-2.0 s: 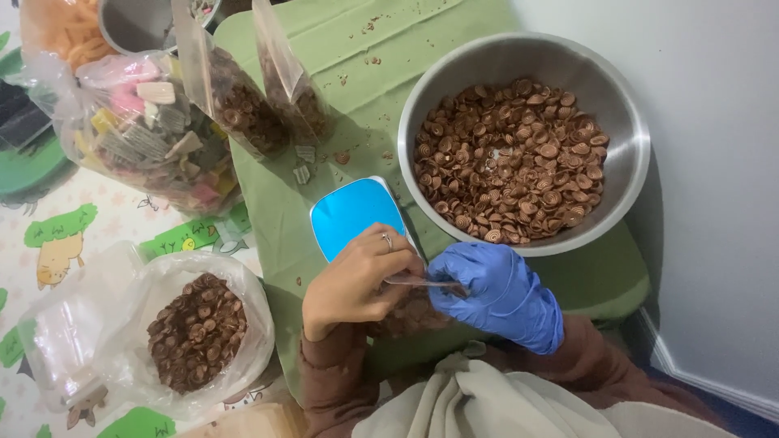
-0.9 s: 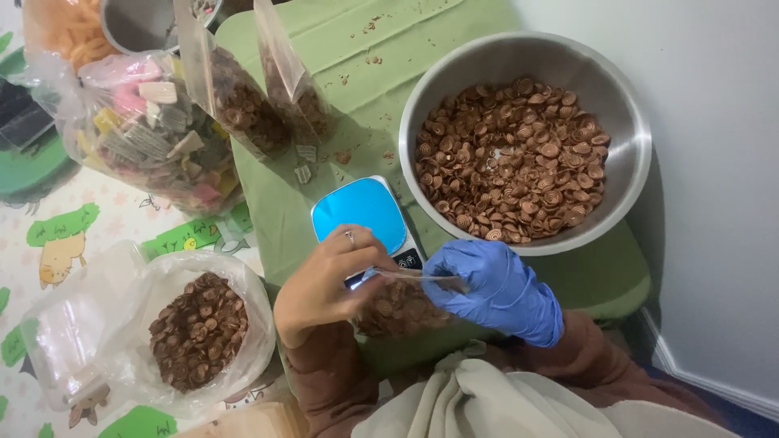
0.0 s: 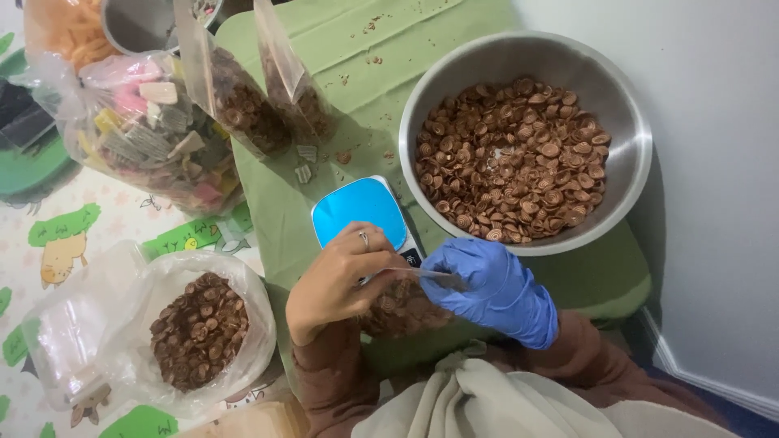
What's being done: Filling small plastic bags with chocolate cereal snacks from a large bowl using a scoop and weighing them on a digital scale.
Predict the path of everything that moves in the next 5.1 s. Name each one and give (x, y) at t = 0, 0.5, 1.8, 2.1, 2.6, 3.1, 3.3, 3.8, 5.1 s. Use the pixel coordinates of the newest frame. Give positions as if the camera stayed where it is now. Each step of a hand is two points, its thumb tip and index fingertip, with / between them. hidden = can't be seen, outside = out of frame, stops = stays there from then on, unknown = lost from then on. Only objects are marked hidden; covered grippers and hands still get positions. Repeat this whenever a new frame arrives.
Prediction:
left hand: (403, 271)/(403, 273) (409, 285)/(408, 284) (417, 306)/(425, 300) (403, 293)/(413, 287) (395, 291)/(407, 285) (394, 291)/(405, 286) (390, 289)/(399, 282) (393, 290)/(404, 284) (402, 298)/(416, 293)
right hand: (418, 281)/(433, 288) (421, 296)/(428, 290) (427, 298)/(443, 299) (450, 292)/(467, 292) (434, 295)/(450, 294) (454, 301)/(456, 288) (467, 322)/(464, 292) (471, 323)/(464, 304) (464, 328)/(472, 318)

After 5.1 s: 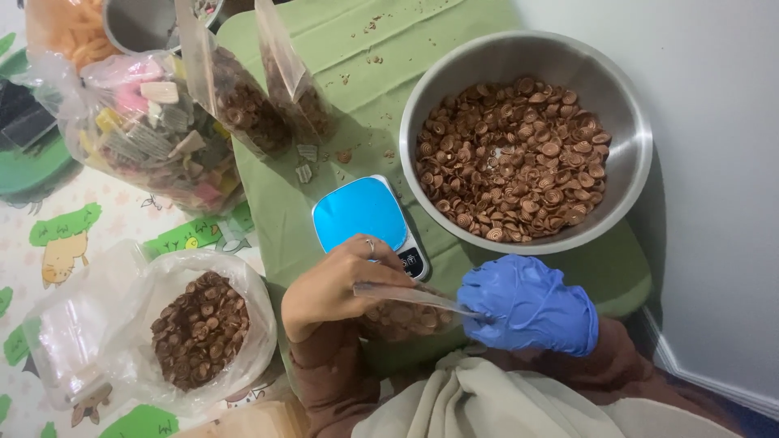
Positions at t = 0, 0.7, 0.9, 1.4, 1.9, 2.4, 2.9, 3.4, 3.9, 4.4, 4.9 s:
left hand: (403, 295)/(416, 290) (393, 294)/(411, 289) (395, 294)/(413, 289) (398, 301)/(416, 295) (410, 306)/(424, 298) (408, 306)/(422, 298) (417, 309)/(426, 305) (421, 308)/(430, 307) (426, 314)/(433, 310) (417, 309)/(426, 307) (416, 310)/(423, 309)
right hand: (464, 326)/(472, 315) (457, 329)/(463, 311) (455, 334)/(461, 314) (448, 332)/(460, 314) (447, 339)/(457, 319) (445, 339)/(445, 314) (445, 343)/(441, 315) (440, 334)/(444, 315) (441, 345)/(453, 324) (443, 323)/(461, 319) (443, 326)/(457, 320)

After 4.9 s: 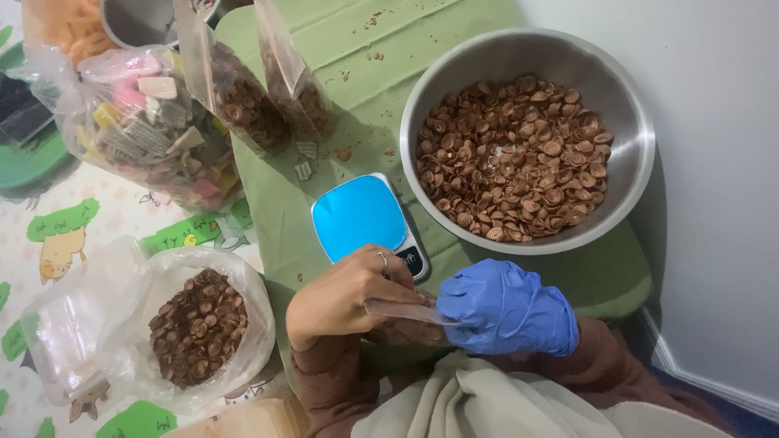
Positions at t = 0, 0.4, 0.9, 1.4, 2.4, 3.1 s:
clear zip bag of chocolate cereal: (409, 321) (408, 320) (401, 312) stops
left hand: (414, 310)/(422, 309) (410, 303)/(411, 303) (373, 295)/(381, 288) (350, 291)/(360, 286) (351, 284)/(354, 268) (388, 312)/(385, 270)
right hand: (441, 326)/(455, 321) (445, 320)/(458, 317) (459, 319)/(471, 315) (468, 320)/(482, 314) (463, 320)/(476, 312) (455, 322)/(469, 312)

